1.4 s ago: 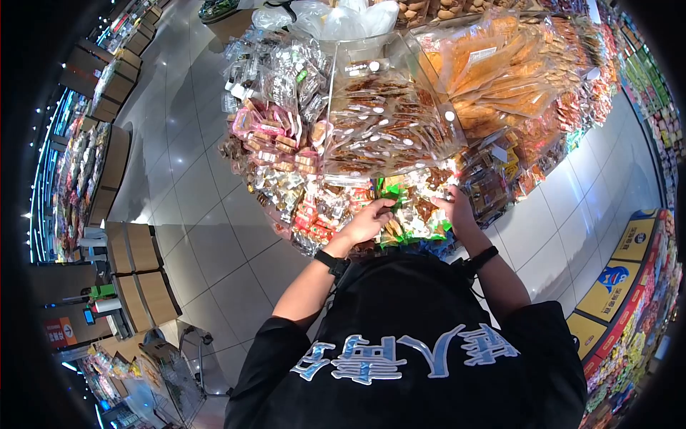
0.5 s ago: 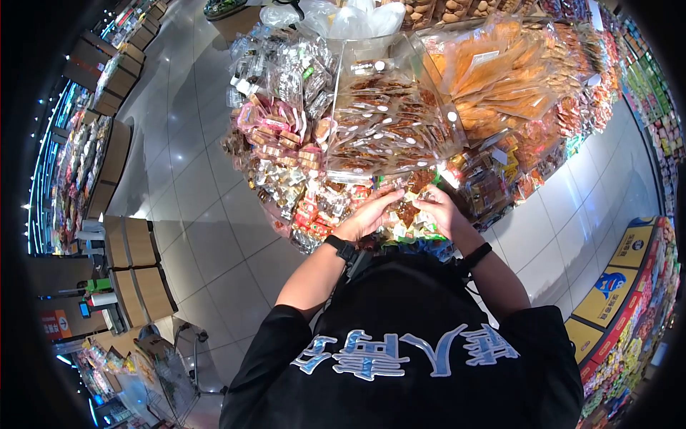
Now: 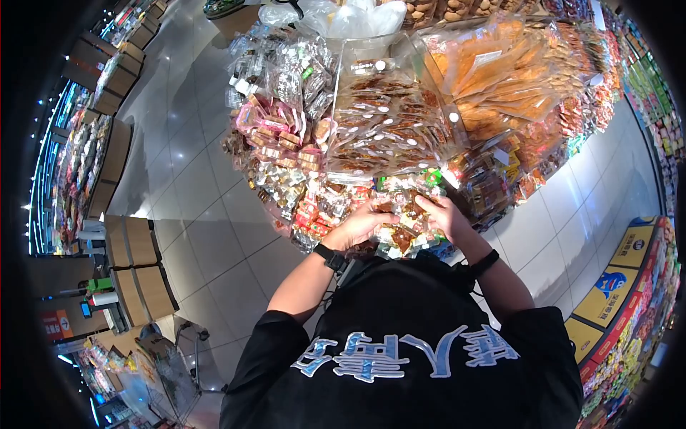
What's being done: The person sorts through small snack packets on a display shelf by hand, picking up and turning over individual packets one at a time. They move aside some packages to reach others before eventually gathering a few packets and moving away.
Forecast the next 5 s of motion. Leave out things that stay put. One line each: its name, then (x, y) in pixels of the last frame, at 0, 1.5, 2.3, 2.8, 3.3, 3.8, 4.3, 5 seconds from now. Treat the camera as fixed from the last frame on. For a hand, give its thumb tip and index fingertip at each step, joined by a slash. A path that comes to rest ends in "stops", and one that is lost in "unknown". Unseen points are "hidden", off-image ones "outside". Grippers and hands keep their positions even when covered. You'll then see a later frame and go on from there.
first bunch of clear brown snack packets: (418, 212) (427, 232) (373, 58) (367, 61) (365, 63) (365, 63) hidden hidden
second bunch of clear brown snack packets: (394, 223) (380, 237) (374, 240) (372, 241) (373, 239) (359, 196) (408, 55) (389, 59)
left hand: (398, 220)/(402, 201) (386, 240)/(394, 228) (378, 246)/(387, 228) (377, 244)/(385, 225) (375, 242)/(384, 225) (350, 191)/(357, 191) (318, 168)/(321, 163) (362, 172)/(343, 144)
right hand: (418, 200)/(411, 196) (448, 244)/(441, 218) (385, 67)/(378, 46) (380, 63)/(380, 55) (364, 92)/(360, 72) (359, 226)/(352, 172) (394, 68)/(405, 36) (390, 69)/(385, 45)

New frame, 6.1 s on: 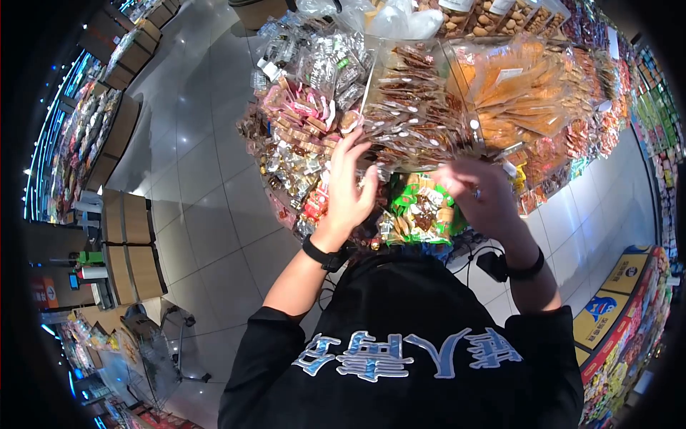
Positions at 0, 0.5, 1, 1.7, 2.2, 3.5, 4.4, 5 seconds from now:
third bunch of clear brown snack packets: (424, 211) (424, 211) (433, 193) (412, 246) (390, 227) (414, 229) (406, 58) (399, 61)
left hand: (373, 167)/(368, 145) (370, 224)/(374, 223) (376, 221)/(380, 219) (409, 251)/(417, 229) (389, 231)/(389, 204) (412, 213)/(402, 205) (388, 171)/(376, 141) (388, 171)/(374, 139)
right hand: (446, 182)/(441, 176) (419, 222)/(433, 183) (429, 201)/(441, 188) (413, 235)/(415, 233) (431, 219)/(435, 193) (412, 244)/(414, 216) (404, 69)/(406, 49) (392, 74)/(386, 55)

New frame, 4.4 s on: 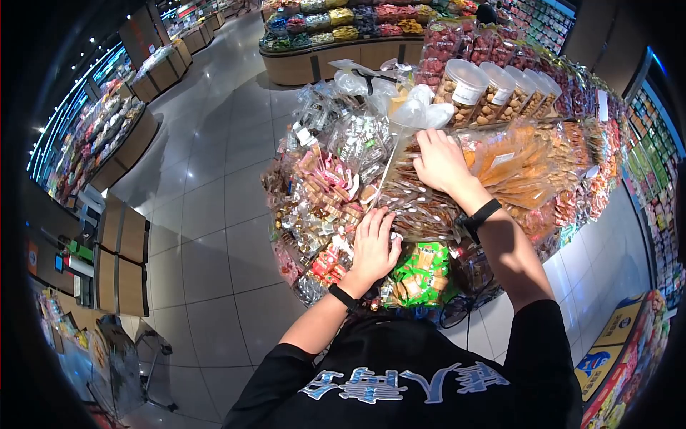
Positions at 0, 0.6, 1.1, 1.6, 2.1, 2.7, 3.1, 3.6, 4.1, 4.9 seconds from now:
brown snack packets with white label: hidden hidden hidden hidden hidden hidden (376, 281) (374, 283) (391, 282) (407, 293)
clear packet of reddish-brown snack: hidden hidden hidden hidden hidden hidden hidden (360, 300) (366, 297) (385, 282)
left hand: (397, 239)/(391, 213) (397, 239)/(389, 211) (401, 232)/(391, 201) (413, 219)/(403, 184) (421, 212)/(414, 180) (341, 251)/(349, 244) (337, 297)/(338, 291) (355, 307)/(355, 290) (360, 301)/(361, 293) (393, 279)/(398, 269)
right hand: (419, 155)/(422, 138) (409, 158)/(407, 141) (397, 172)/(406, 140) (437, 200)/(449, 165) (430, 211)/(445, 182) (465, 248)/(469, 233) (382, 292)/(390, 274) (370, 289)/(385, 272) (385, 283)/(397, 277) (413, 327)/(416, 315)

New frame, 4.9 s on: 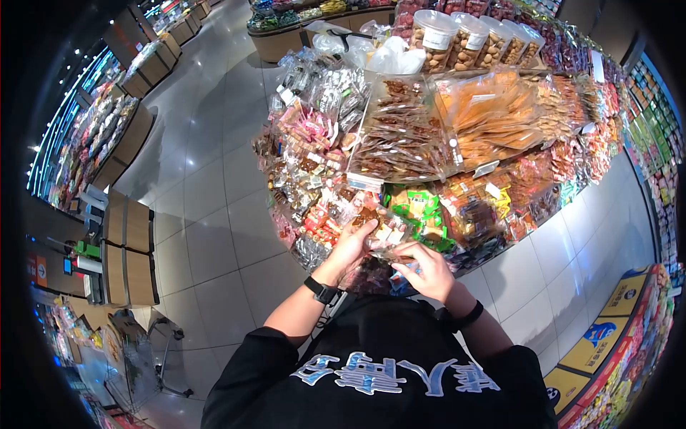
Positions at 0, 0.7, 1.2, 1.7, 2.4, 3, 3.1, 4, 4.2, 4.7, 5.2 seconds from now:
brown snack packets with white label: (390, 233) (434, 266) (455, 139) (425, 85) (416, 88) (411, 96) stops
clear packet of reddish-brown snack: (368, 223) (405, 278) (363, 249) (323, 229) (321, 224) (333, 213) (336, 210) (383, 164) (383, 161) (390, 163) hidden
left hand: (375, 220)/(381, 211) (414, 281)/(418, 264) (368, 250)/(374, 242) (327, 231)/(334, 223) (319, 226)/(327, 217) (327, 217)/(331, 206) (329, 214)/(335, 203) (309, 224)/(314, 213) (309, 228)/(313, 218) (326, 253)/(330, 245) (331, 282)/(334, 274)
right hand: (398, 268)/(400, 255) (437, 271)/(436, 252) (464, 144)/(470, 130) (417, 99)/(424, 91) (415, 103)/(424, 79) (359, 160)/(361, 127) (340, 222)/(338, 202) (372, 177)/(366, 165) (373, 173)/(367, 162) (380, 173)/(378, 170) (354, 244)/(350, 227)

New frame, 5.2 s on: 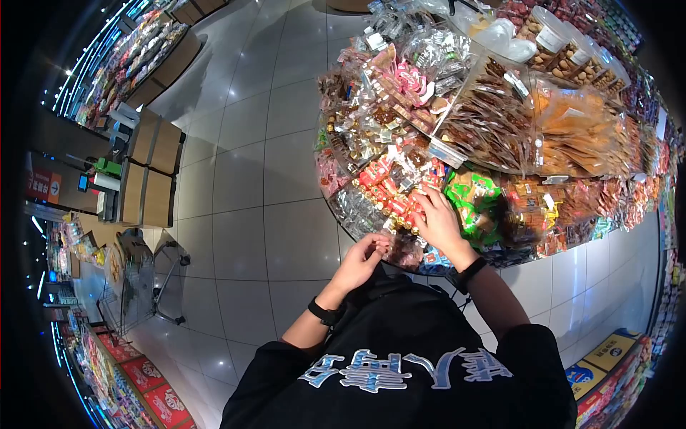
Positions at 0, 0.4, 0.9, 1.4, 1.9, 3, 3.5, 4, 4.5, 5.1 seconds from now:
bunch of clear and gold snack packets: hidden hidden (397, 171) (394, 172) (403, 174) (398, 171) (388, 169) (389, 166) (389, 170) (380, 161)
left hand: (383, 248)/(388, 241) (378, 209)/(379, 198) (396, 185)/(399, 185) (393, 184)/(394, 185) (399, 173)/(399, 176) (401, 172)/(409, 171) (392, 170)/(405, 170) (393, 161)/(405, 168) (389, 171)/(401, 171) (385, 171)/(399, 169)
right hand: (417, 213)/(417, 195) (405, 176)/(408, 143) (407, 171)/(420, 135) (410, 170)/(422, 134) (432, 166)/(423, 142) (415, 197)/(410, 175) (387, 187)/(395, 168) (374, 179)/(393, 157) (391, 141)/(397, 131) (384, 139)/(386, 132)

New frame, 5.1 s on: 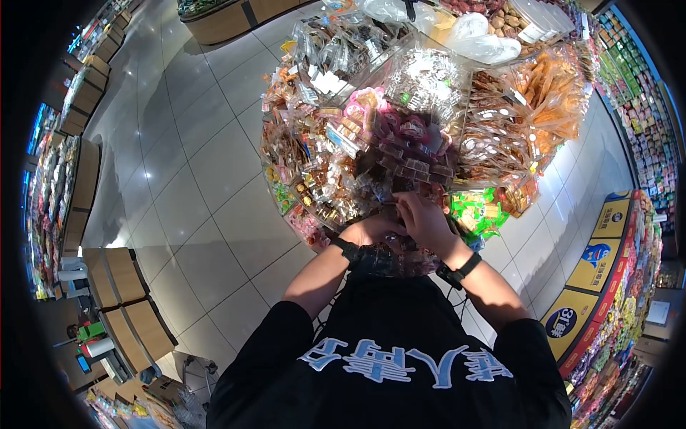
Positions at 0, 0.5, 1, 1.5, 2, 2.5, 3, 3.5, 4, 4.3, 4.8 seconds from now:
bunch of clear and gold snack packets: (393, 220) (405, 227) (403, 235) (420, 243) (431, 264) (437, 263) (482, 245) (512, 218) (489, 198) (487, 186) (503, 186)
clear packet of dark snack: (399, 204) (412, 320) (443, 349) (528, 302) (558, 177) (541, 167) (528, 172) (521, 166) hidden hidden hidden
left hand: (407, 231)/(414, 218) (404, 236)/(414, 219) (412, 240)/(417, 225) (416, 244)/(418, 240) (429, 270)/(421, 252) (432, 272)/(425, 253) (487, 260)/(472, 224) (519, 228)/(503, 193) (496, 212)/(481, 176) (494, 200)/(483, 167) (509, 206)/(492, 169)
right hand: (401, 206)/(399, 198) (442, 306)/(437, 302) (450, 361)/(422, 331) (533, 302)/(528, 286) (557, 171)/(559, 170) (538, 172)/(540, 172) (532, 179)/(531, 177) (526, 171)/(519, 168) (518, 171)/(516, 159) (514, 166)/(511, 158) (517, 206)/(515, 184)

